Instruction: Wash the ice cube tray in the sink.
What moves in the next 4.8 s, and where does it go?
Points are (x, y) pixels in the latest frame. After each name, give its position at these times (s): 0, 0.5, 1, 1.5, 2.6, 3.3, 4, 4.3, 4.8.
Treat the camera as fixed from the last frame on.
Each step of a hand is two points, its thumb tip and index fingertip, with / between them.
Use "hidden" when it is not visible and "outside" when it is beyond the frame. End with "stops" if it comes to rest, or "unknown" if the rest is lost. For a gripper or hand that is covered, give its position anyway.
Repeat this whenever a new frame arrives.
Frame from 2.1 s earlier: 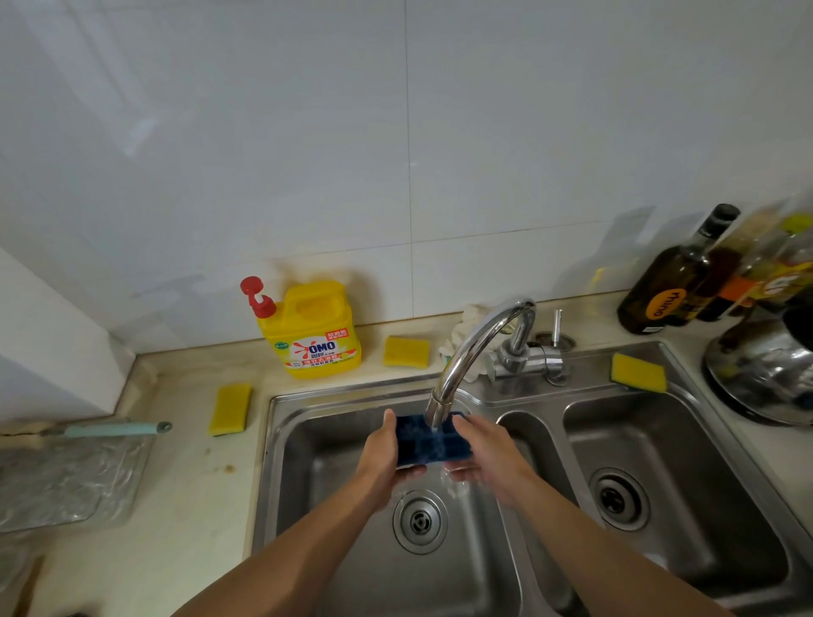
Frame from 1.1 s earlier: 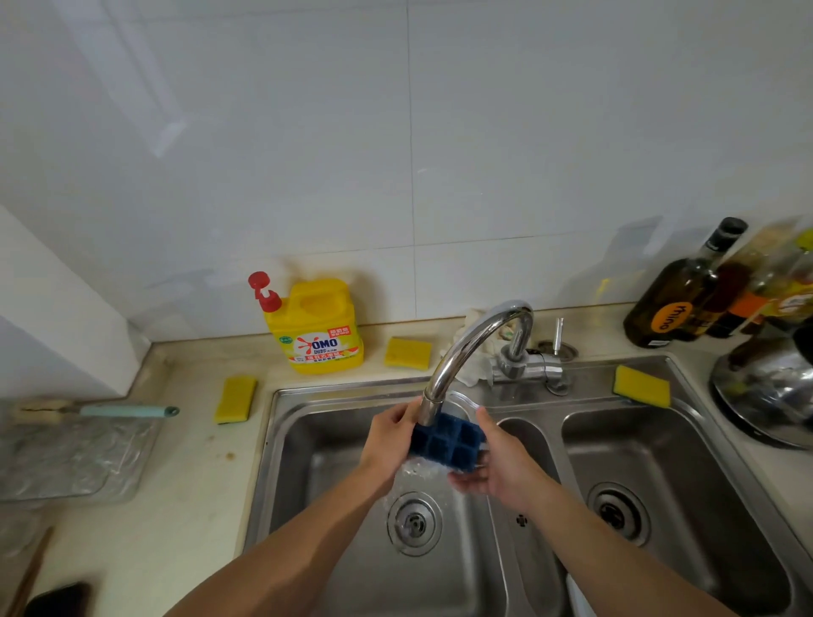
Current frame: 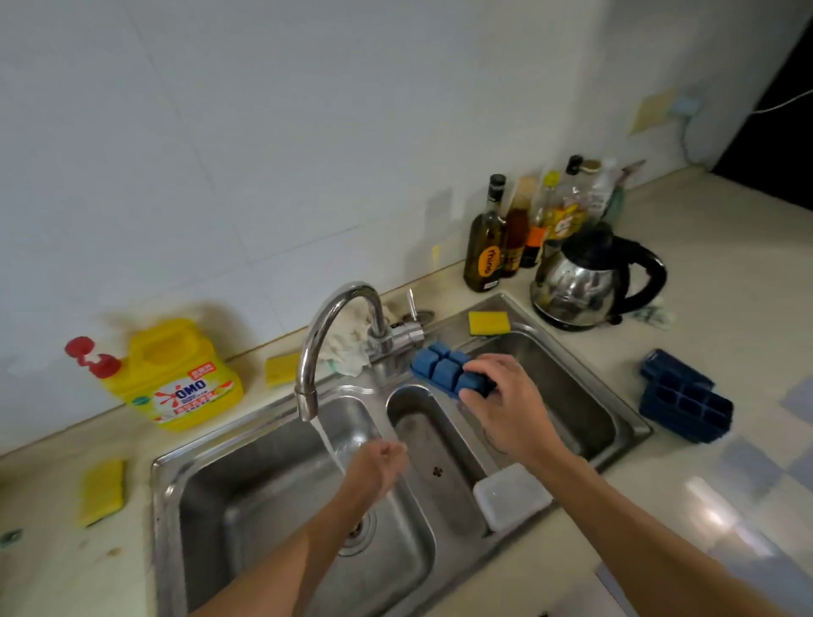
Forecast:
blue ice cube tray: (451, 371) (560, 401) (580, 362) (576, 393) (680, 371) (692, 397) (682, 402) stops
blue ice cube tray: (676, 373) (676, 373) (676, 373) (676, 373) (676, 373) (676, 373) (665, 374) (643, 331) (457, 379)
translucent plastic tray lid: (677, 369) (677, 369) (677, 369) (677, 369) (677, 369) (677, 369) (668, 370) (647, 327) (459, 376)
left hand: (401, 453)/(405, 469) (484, 419)/(491, 430) (522, 394)/(525, 403) (519, 382)/(520, 382) (643, 362)/(648, 360) (658, 384)/(672, 385) (647, 378)/(650, 382) (592, 359)/(600, 366) (439, 373)/(460, 371)
right hand: (462, 392)/(462, 370) (574, 414)/(569, 397) (596, 386)/(591, 366) (584, 401)/(580, 385) (715, 350)/(706, 369) (714, 390)/(726, 392) (710, 377)/(698, 376) (689, 334)/(678, 331) (500, 376)/(494, 377)

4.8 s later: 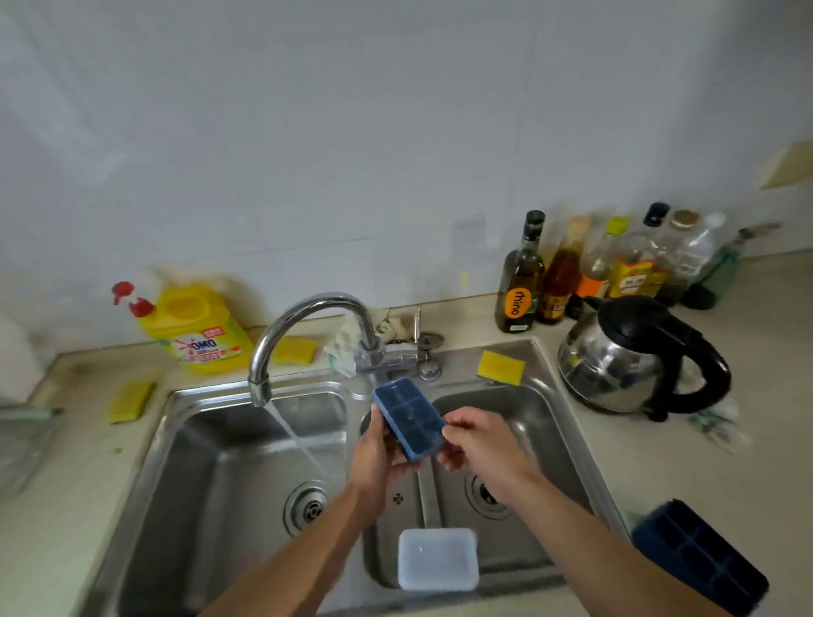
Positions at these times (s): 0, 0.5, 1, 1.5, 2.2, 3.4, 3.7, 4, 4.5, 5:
blue ice cube tray: (410, 419) (309, 444) (281, 433) (280, 430) (279, 438) (298, 418) (288, 426) (296, 433) (296, 439) (285, 423)
translucent plastic tray lid: (410, 416) (307, 438) (258, 421) (249, 416) (238, 404) (321, 495) (354, 550) (338, 529) stops
left hand: (378, 407)/(408, 412) (284, 427)/(316, 437) (274, 401)/(294, 422) (270, 392)/(292, 415) (270, 395)/(273, 421) (287, 418)/(290, 409) (280, 416)/(283, 414) (280, 412)/(290, 420) (278, 425)/(291, 426) (260, 430)/(273, 422)
right hand: (445, 433)/(436, 431) (287, 472)/(301, 442) (253, 435)/(267, 423) (251, 430)/(272, 415) (264, 430)/(290, 406) (410, 537)/(404, 480) (455, 583)/(438, 515) (467, 588)/(442, 506) (300, 460)/(326, 436) (288, 418)/(290, 409)

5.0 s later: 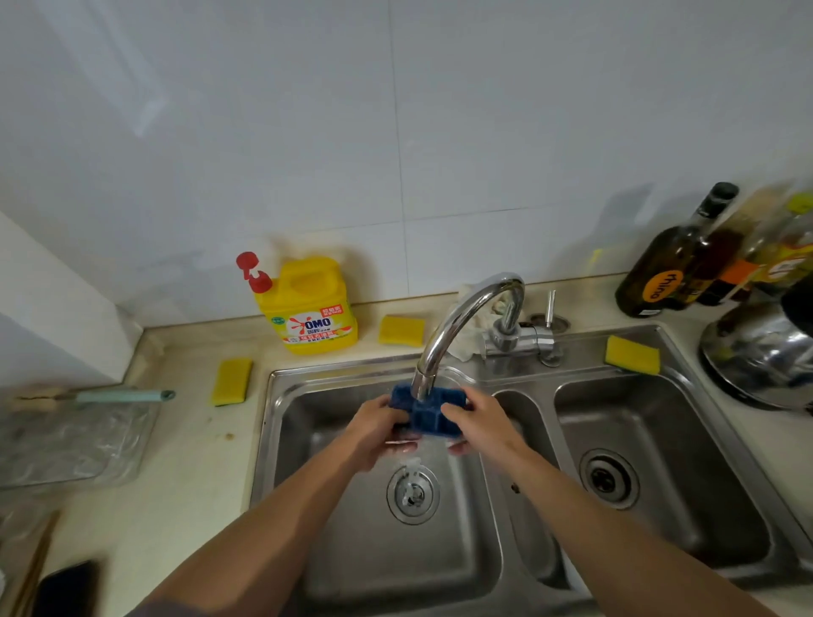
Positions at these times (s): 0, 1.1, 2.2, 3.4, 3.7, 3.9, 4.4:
blue ice cube tray: (428, 412) (412, 408) (427, 427) (427, 410) (423, 408) (419, 406) (415, 406)
left hand: (405, 420)/(414, 411) (412, 416)/(396, 403) (407, 420)/(408, 422) (410, 416)/(411, 396) (403, 414)/(412, 395) (420, 416)/(428, 403) (404, 405)/(390, 369)
right hand: (446, 410)/(442, 399) (430, 412)/(426, 408) (447, 420)/(440, 417) (442, 416)/(433, 410) (440, 415)/(428, 412) (431, 416)/(433, 400) (438, 423)/(431, 419)

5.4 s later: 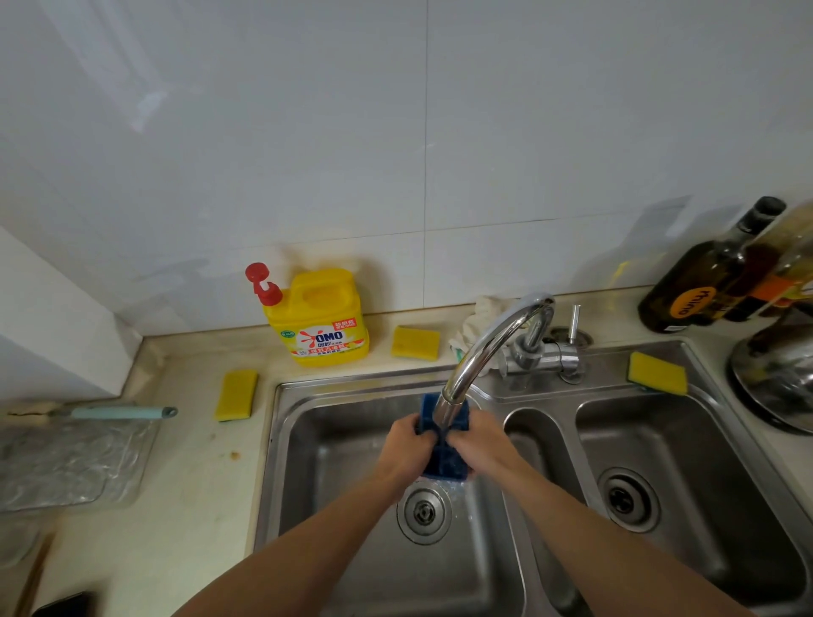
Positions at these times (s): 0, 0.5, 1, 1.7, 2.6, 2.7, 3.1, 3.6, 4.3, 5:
blue ice cube tray: (445, 439) (446, 440) (448, 446) (454, 453) (453, 460) (460, 458) (473, 468) (477, 481) (607, 504) outside
left hand: (433, 435)/(441, 432) (432, 461)/(449, 437) (428, 453)/(437, 438) (440, 426)/(451, 446) (433, 441)/(437, 452) (439, 438)/(446, 448) (462, 445)/(468, 453) (476, 489)/(479, 462) (583, 530)/(591, 499) (757, 584)/(780, 543)
right hand: (450, 437)/(447, 442) (456, 430)/(455, 416) (470, 433)/(466, 431) (478, 451)/(468, 422) (558, 323)/(566, 307) (564, 333)/(571, 314) (491, 442)/(488, 425) (487, 501)/(490, 448) (612, 521)/(617, 462) outside/(789, 525)

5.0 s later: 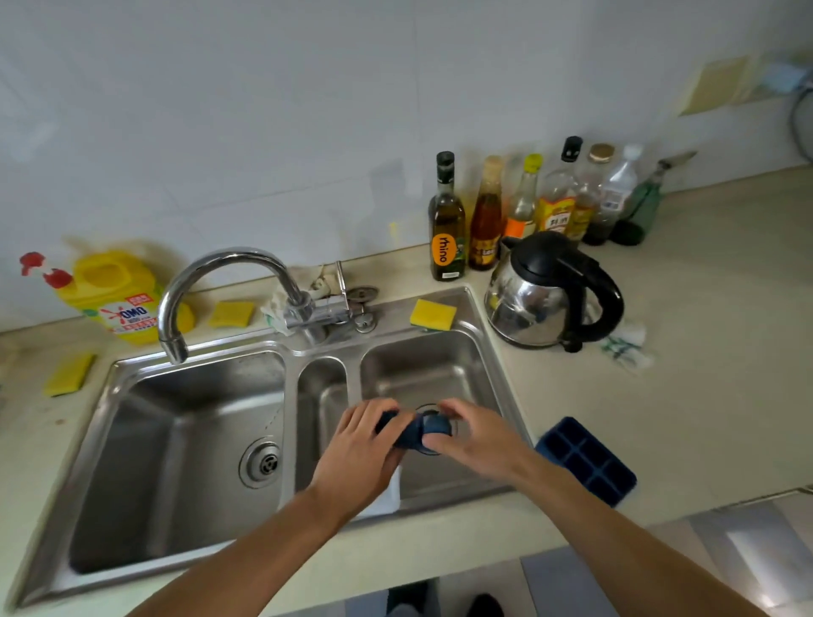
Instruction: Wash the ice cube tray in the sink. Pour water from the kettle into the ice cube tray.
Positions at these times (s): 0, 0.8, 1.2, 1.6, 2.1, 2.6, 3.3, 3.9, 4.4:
blue ice cube tray: (415, 430) (434, 422) (430, 429) stops
steel kettle with black handle: (542, 291) (542, 291) (542, 291) (542, 291) (542, 291) (542, 291) (542, 291) (535, 299) (512, 346)
left hand: (401, 454)/(407, 417) (429, 408)/(424, 401) (426, 412)/(423, 412) (427, 412)/(427, 412) (423, 412)/(424, 413) (428, 398)/(425, 395) (478, 350)/(483, 357) (463, 376)/(471, 382) (441, 385)/(452, 390)
right hand: (423, 437)/(431, 407) (569, 423)/(582, 383) (498, 413)/(514, 384) (493, 424)/(516, 384) (489, 429)/(516, 384) (491, 418)/(516, 383) (613, 253)/(604, 289) (589, 273)/(581, 308) (561, 332)/(544, 374)

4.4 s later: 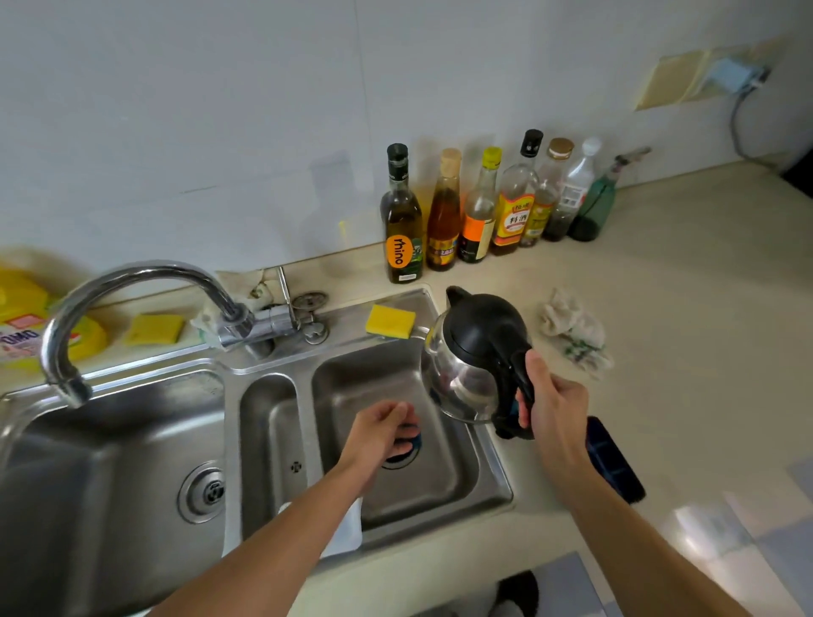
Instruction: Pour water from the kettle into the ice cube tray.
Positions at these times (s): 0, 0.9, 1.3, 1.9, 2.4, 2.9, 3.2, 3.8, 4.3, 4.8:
steel kettle with black handle: (475, 357) (463, 478) (457, 476) (444, 472) (446, 472) (450, 477) (453, 480) (466, 476) (479, 474) (487, 472)
left hand: (401, 407)/(413, 412) (396, 489)/(418, 488) (391, 490)/(419, 492) (383, 491)/(407, 491) (385, 490)/(407, 490) (387, 496)/(412, 495) (391, 497)/(415, 498) (400, 490)/(433, 499) (411, 485)/(449, 500) (421, 481)/(452, 500)
right hand: (530, 353)/(512, 398) (543, 490)/(537, 536) (528, 482)/(533, 539) (499, 463)/(509, 527) (501, 461)/(511, 524) (507, 469)/(517, 529) (511, 472)/(520, 532) (528, 468)/(537, 533) (544, 465)/(551, 529) (555, 463)/(561, 527)

